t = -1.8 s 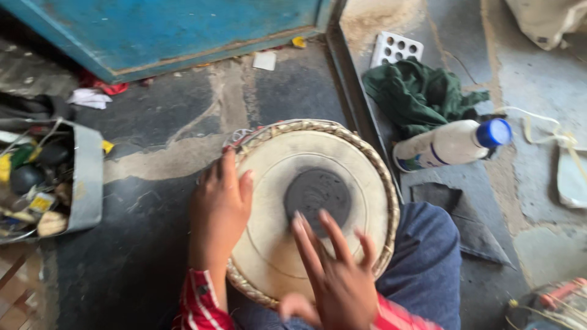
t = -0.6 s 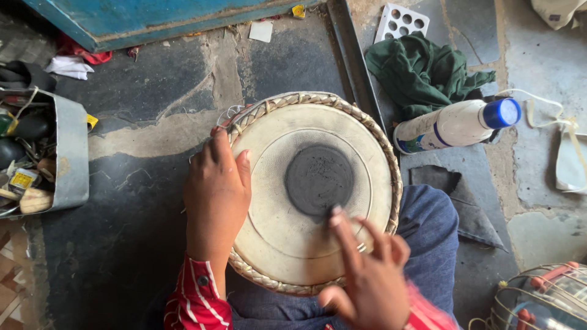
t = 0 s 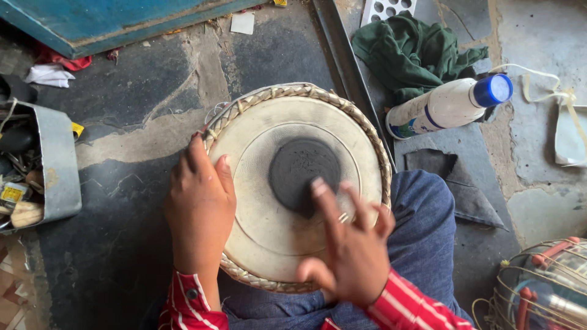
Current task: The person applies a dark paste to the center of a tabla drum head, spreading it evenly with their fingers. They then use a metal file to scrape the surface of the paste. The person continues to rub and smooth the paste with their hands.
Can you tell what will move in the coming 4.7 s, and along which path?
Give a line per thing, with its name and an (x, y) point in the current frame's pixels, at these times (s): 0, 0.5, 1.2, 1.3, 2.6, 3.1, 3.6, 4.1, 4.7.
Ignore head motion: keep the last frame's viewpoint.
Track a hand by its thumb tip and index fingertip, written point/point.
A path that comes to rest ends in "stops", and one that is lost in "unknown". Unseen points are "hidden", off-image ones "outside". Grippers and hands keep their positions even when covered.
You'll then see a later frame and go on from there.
tabla drum with black center patch: (295, 188) (295, 187) (299, 189) (298, 189) (304, 180) (298, 193) (297, 189) (293, 185) (297, 191)
left hand: (227, 157)/(198, 136) (224, 160)/(196, 139) (229, 160)/(198, 135) (229, 160)/(198, 136) (229, 158)/(196, 125) (251, 186)/(209, 124) (247, 178)/(207, 124) (245, 167)/(206, 125) (230, 162)/(207, 134)
right hand: (297, 281)/(327, 198) (295, 270)/(330, 192) (290, 283)/(314, 191) (289, 274)/(311, 184) (354, 140)/(391, 79) (357, 174)/(398, 107) (354, 183)/(380, 111) (341, 184)/(367, 112) (326, 234)/(341, 168)

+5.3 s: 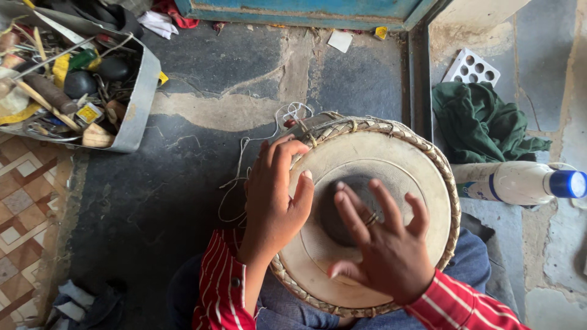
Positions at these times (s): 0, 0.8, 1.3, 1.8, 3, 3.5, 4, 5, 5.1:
tabla drum with black center patch: (362, 215) (361, 218) (360, 217) (358, 220) (355, 221) stops
left hand: (305, 172)/(302, 145) (297, 174)/(280, 147) (297, 174)/(280, 147) (294, 176)/(275, 150) (286, 181)/(268, 154) (289, 184)/(272, 158) (287, 184)/(267, 152) (276, 190)/(258, 149) (275, 191)/(255, 149)
right hand: (327, 280)/(346, 205) (304, 302)/(350, 221) (302, 300)/(338, 221) (298, 284)/(340, 212) (306, 298)/(358, 231) (313, 305)/(361, 239) (303, 316)/(355, 246) (300, 284)/(356, 226) (291, 297)/(343, 233)

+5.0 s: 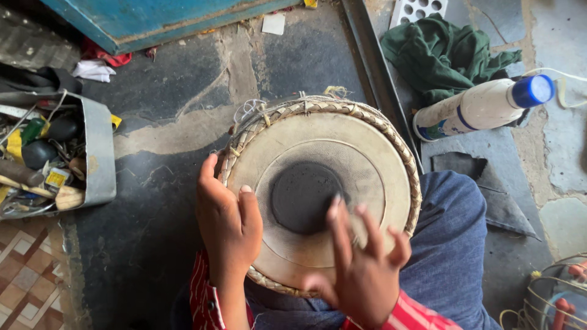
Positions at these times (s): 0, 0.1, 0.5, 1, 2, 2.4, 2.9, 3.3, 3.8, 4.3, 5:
tabla drum with black center patch: (319, 196) (320, 196) (315, 196) (262, 166) (314, 159) stops
flat metal file: hidden hidden hidden (493, 219) (483, 208) (512, 226) (342, 239) (374, 232) (429, 218) (418, 220) (467, 271)
dark gray cloth holding paste: (491, 191) (491, 191) (491, 191) (491, 191) (491, 191) (491, 191) (453, 197) (491, 195) (500, 194) stops
left hand: (243, 190)/(210, 157) (242, 191)/(209, 158) (241, 184)/(207, 153) (200, 129)/(180, 108) (292, 219)/(279, 205) (512, 323)/(514, 317) (348, 265)/(346, 263) (330, 259)/(332, 247) (379, 244)/(380, 241) (364, 244)/(368, 238) (395, 260)/(397, 252)
right hand: (293, 272)/(331, 199) (287, 287)/(320, 209) (301, 277)/(330, 215) (467, 224)/(484, 211) (479, 208)/(479, 209) (528, 269)/(516, 268) (445, 215)/(454, 204) (519, 214)/(514, 203) (526, 287)/(470, 316) (566, 301)/outside (561, 306)/outside

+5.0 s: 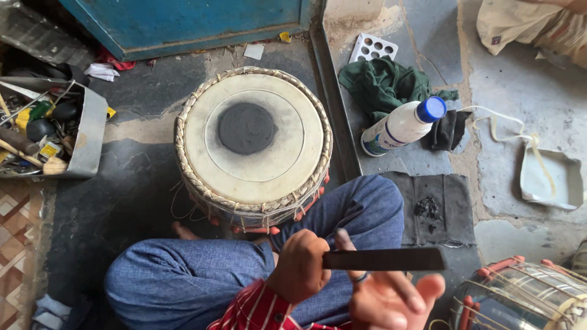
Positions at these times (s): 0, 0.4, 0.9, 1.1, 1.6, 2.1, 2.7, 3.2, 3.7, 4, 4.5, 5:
flat metal file: (378, 259) (353, 226) (342, 208) (355, 241) (346, 236) (343, 234) (327, 204) (348, 214) (403, 271) (345, 252) (313, 253) (305, 252)
left hand: (324, 249)/(322, 239) (303, 237)/(303, 224) (290, 233)/(291, 223) (305, 250)/(308, 239) (294, 240)/(294, 239) (297, 242)/(292, 239) (303, 245)/(300, 225) (332, 262)/(330, 245) (365, 300)/(364, 294) (324, 293)/(323, 288) (301, 294)/(300, 289) (293, 291)/(292, 285)
right hand: (437, 283)/(411, 307) (400, 264)/(352, 275) (359, 241)/(355, 224) (362, 222)/(353, 206) (353, 210)/(346, 193) (352, 205)/(335, 194) (353, 213)/(332, 208) (333, 252)/(325, 248) (451, 236)/(443, 237) (457, 215)/(457, 214) (442, 207)/(434, 217) (447, 211)/(452, 211)

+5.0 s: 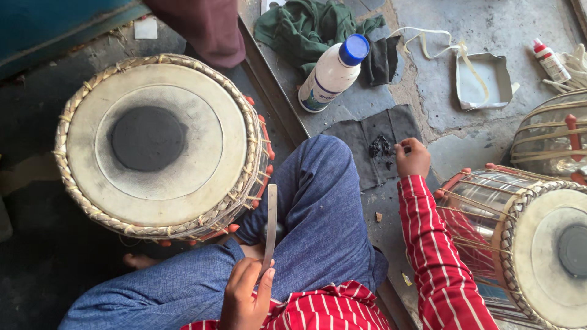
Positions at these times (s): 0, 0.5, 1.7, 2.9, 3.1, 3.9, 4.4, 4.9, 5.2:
tabla drum with black center patch: (160, 149) (160, 149) (172, 154) (159, 160) stops
flat metal file: (271, 229) (266, 229) (262, 210) (188, 116) (178, 107) (184, 100) (210, 116) (229, 142) (220, 138)
left hand: (271, 270)/(269, 265) (266, 268)/(264, 264) (266, 252)/(246, 234) (143, 166)/(134, 142) (142, 157)/(130, 134) (158, 139)/(154, 129) (169, 148)/(166, 141) (180, 167)/(175, 154) (178, 165)/(172, 152)
right hand: (396, 140)/(401, 139) (409, 129)/(404, 136) (263, 149)/(281, 116) (267, 124)/(253, 111) (265, 118)/(249, 104) (284, 133)/(255, 113) (297, 142)/(270, 124) (304, 159)/(278, 142) (292, 152)/(264, 137)

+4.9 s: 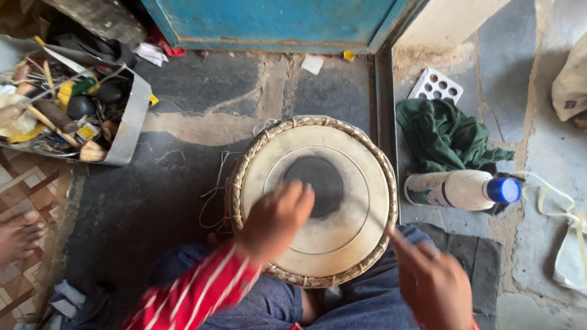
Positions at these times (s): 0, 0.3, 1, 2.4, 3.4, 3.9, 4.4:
flat metal file: (349, 202) (341, 192) (334, 230) (327, 152) (345, 178) (353, 210) (368, 171)
left hand: (303, 201)/(305, 188) (297, 195)/(298, 182) (287, 242)/(292, 224) (290, 174)/(290, 168) (297, 195)/(301, 176) (311, 216)/(316, 201) (317, 245)/(317, 236)
right hand: (402, 251)/(388, 224) (391, 236)/(377, 211) (394, 257)/(376, 233) (386, 214)/(372, 192) (403, 246)/(392, 219) (402, 257)/(393, 239) (353, 275)/(349, 254)

